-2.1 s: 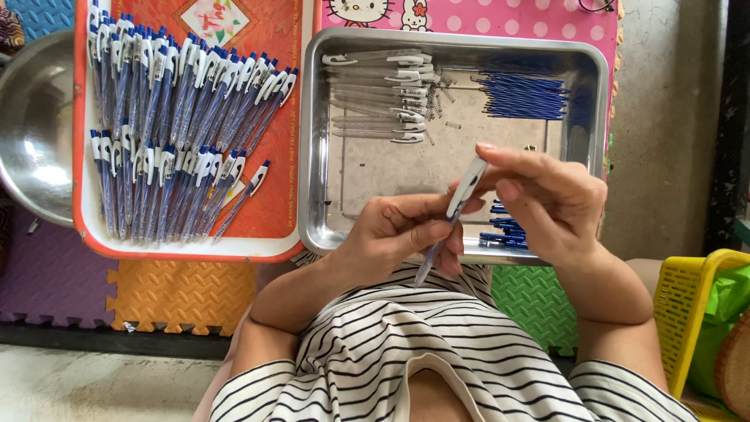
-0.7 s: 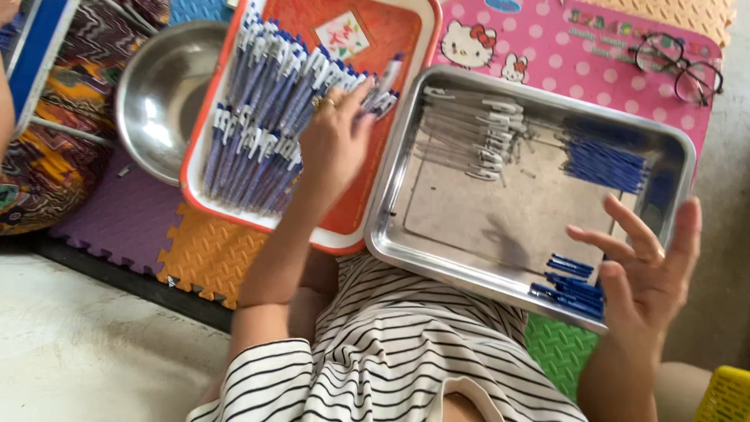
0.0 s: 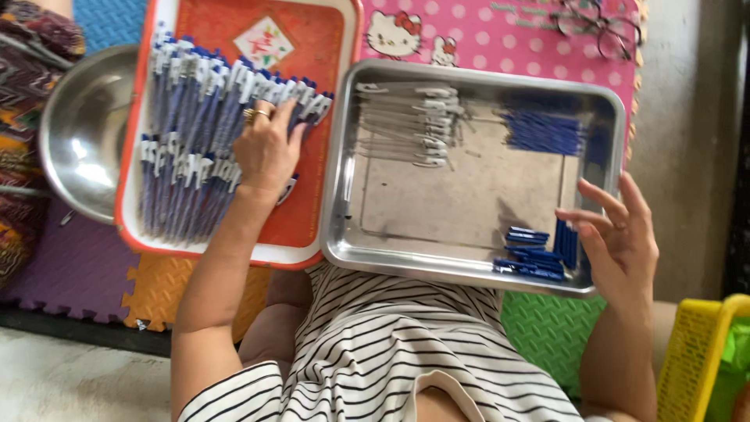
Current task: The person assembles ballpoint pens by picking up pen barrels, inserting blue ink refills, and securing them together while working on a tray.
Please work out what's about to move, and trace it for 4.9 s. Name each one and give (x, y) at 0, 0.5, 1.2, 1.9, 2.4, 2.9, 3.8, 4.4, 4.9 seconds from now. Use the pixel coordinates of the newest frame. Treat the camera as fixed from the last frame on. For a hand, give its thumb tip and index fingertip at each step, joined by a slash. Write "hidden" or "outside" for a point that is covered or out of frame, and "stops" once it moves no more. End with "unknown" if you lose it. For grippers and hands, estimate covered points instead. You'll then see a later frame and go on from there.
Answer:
clear pen barrel with white clip: hidden hidden hidden hidden hidden hidden hidden (439, 186) (442, 205)
thin blue ink refill: hidden hidden hidden (477, 208) (483, 208) (478, 255) (504, 217) (522, 191) (501, 185)
small metal spring: hidden hidden hidden (440, 207) (456, 207) hidden hidden (478, 189) hidden
left hand: (302, 128)/(294, 103) (473, 156)/(476, 158) (436, 170)/(438, 160) (450, 216)/(448, 200) (449, 214)/(452, 201) (473, 266)/(481, 250) (430, 145)/(440, 128) (439, 188)/(455, 180) (447, 213)/(459, 190)
right hand: (581, 227)/(614, 180) (551, 137)/(548, 135) (566, 136)/(571, 135) (512, 209)/(507, 211) (519, 211)/(516, 210) (512, 248)/(493, 240) (720, 216)/(720, 201) (556, 196)/(538, 187) (502, 182)/(509, 141)

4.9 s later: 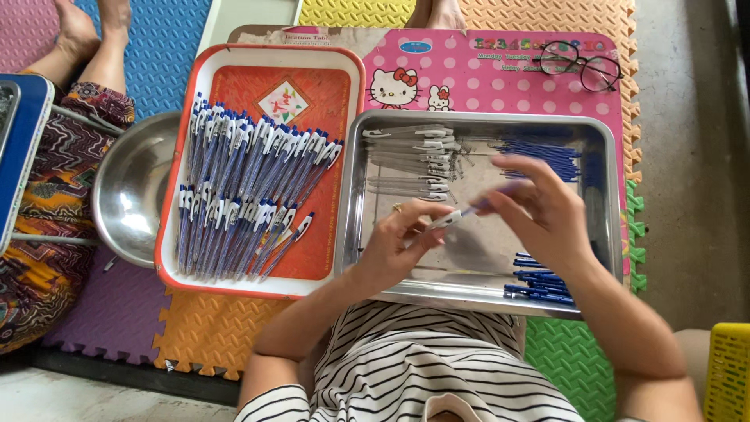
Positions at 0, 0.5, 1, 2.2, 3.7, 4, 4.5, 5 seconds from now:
clear pen barrel with white clip: (436, 225) (364, 196) (427, 214) (416, 180) (377, 226) (417, 245) (426, 241) (451, 245)
blue pen plunger: hidden hidden hidden hidden (434, 180) (462, 200) (456, 201) (478, 203)
left hand: (441, 232)/(450, 211) (366, 189)/(366, 157) (423, 215)/(440, 206) (421, 191)/(425, 183) (385, 229)/(393, 194) (418, 255)/(430, 233) (428, 259)/(442, 227) (455, 263)/(473, 236)
right hand: (487, 201)/(489, 164) (536, 220)/(442, 182) (543, 267)/(546, 248) (535, 277)/(536, 254) (444, 175)/(435, 172) (468, 201)/(461, 190) (450, 210)/(440, 207) (466, 222)/(461, 222)

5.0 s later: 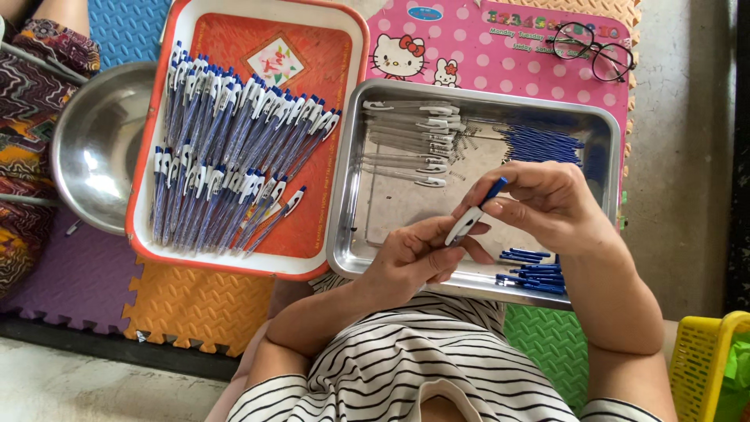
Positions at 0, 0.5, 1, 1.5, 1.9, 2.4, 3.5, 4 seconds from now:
clear pen barrel with white clip: (458, 232) (472, 232) (472, 220) (467, 207) (459, 213) hidden hidden hidden
blue pen plunger: (495, 191) (509, 205) (494, 194) (484, 182) hidden hidden hidden hidden
left hand: (462, 252)/(481, 224) (466, 253)/(493, 220) (465, 245)/(490, 212) (464, 230)/(477, 203) (461, 238)/(473, 207) (349, 175)/(358, 160) (385, 159)/(395, 162) (402, 164)/(402, 165)
right hand: (481, 210)/(474, 210) (502, 229)/(485, 196) (509, 202)/(503, 191) (462, 224)/(507, 152) (465, 234)/(476, 180) (522, 242)/(565, 196) (538, 251)/(534, 229) (529, 249)/(525, 241)

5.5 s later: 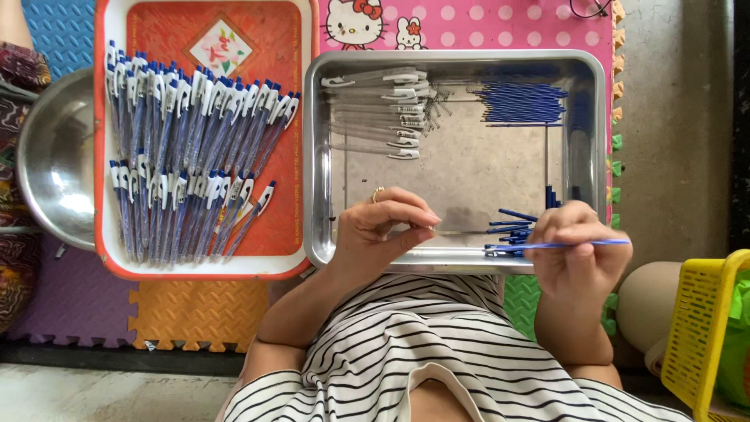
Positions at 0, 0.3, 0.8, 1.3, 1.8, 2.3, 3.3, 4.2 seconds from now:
clear pen barrel with white clip: hidden hidden (380, 149) (380, 149) (389, 146) (423, 186) (430, 218) (429, 204)
thin blue ink refill: (557, 245) (537, 249) (520, 232) (490, 197) (570, 181) (530, 205) hidden hidden
small metal spring: (436, 231) (441, 234) (446, 229) (474, 206) (543, 184) (473, 197) hidden hidden
left hand: (431, 233)/(432, 220) (440, 238)/(436, 207) (445, 232)/(440, 210) (415, 194)/(417, 169) (378, 144)/(384, 141) (407, 192)/(418, 181) (430, 246)/(436, 223) (429, 226)/(445, 194)
right hand: (573, 244)/(556, 228) (559, 256)/(534, 247) (544, 238)/(520, 234) (511, 192)/(499, 191) (589, 185)/(573, 175) (545, 204)/(530, 200) (553, 198)/(540, 179) (476, 237)/(479, 225)

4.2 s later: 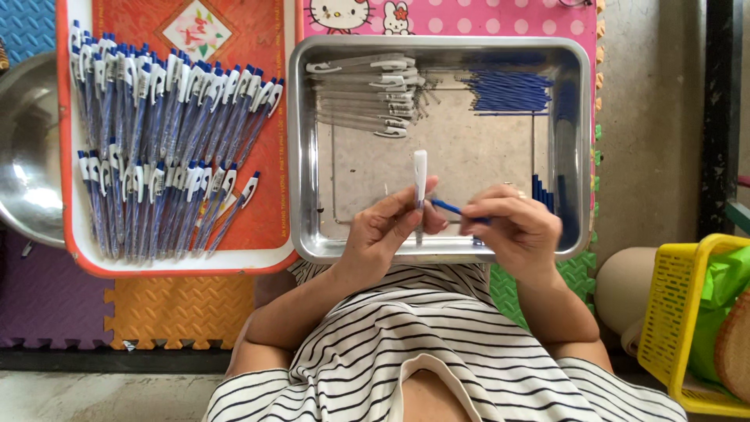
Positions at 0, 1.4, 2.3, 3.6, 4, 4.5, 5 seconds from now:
clear pen barrel with white clip: (420, 193) (458, 227) (464, 193) (458, 188) (447, 195) (406, 172) (263, 200)
blue pen plunger: (457, 211) (511, 181) (495, 148) (495, 157) hidden hidden hidden
left hand: (420, 216)/(435, 183) (445, 248)/(476, 235) (450, 229)/(484, 218) (444, 207)/(454, 178) (446, 207)/(457, 176) (387, 188)/(392, 163) (247, 198)/(251, 178)
right hand: (466, 226)/(469, 214) (523, 177)/(488, 162) (523, 175)/(502, 110) (451, 213)/(524, 113) (459, 210)/(482, 155) (495, 202)/(556, 113) (569, 179)/(629, 124)

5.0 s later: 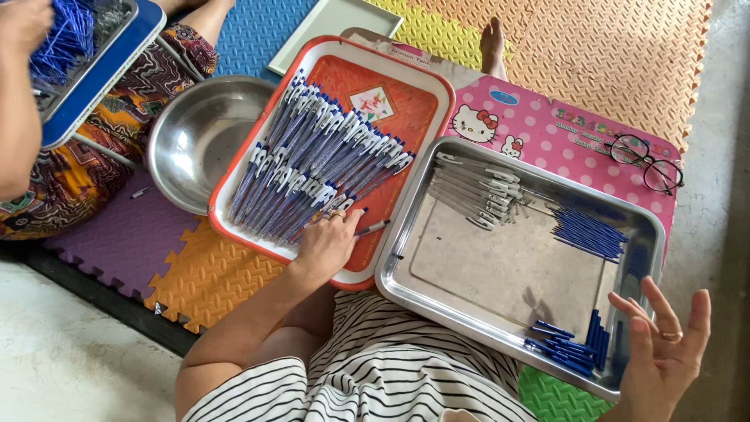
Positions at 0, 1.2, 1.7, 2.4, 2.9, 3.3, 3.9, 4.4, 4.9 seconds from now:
clear pen barrel with white clip: (357, 234) (326, 224) stops
thin blue ink refill: hidden hidden hidden (641, 301) (638, 307) (643, 306) (656, 319) (594, 330) (591, 328)
left hand: (345, 228)/(356, 214) (480, 228)/(482, 227) (518, 218)/(520, 218) (524, 211)/(528, 213) (543, 205)/(541, 200) (508, 203)/(526, 206) (545, 213)/(550, 215) (521, 253)/(527, 249) (526, 263)/(528, 256)
right hand: (639, 316)/(702, 288) (596, 266)/(595, 243) (605, 246)/(605, 247) (629, 303)/(631, 287) (633, 305)/(632, 293) (647, 309)/(641, 297) (656, 321)/(649, 311) (595, 343)/(589, 330) (591, 343)/(585, 333)

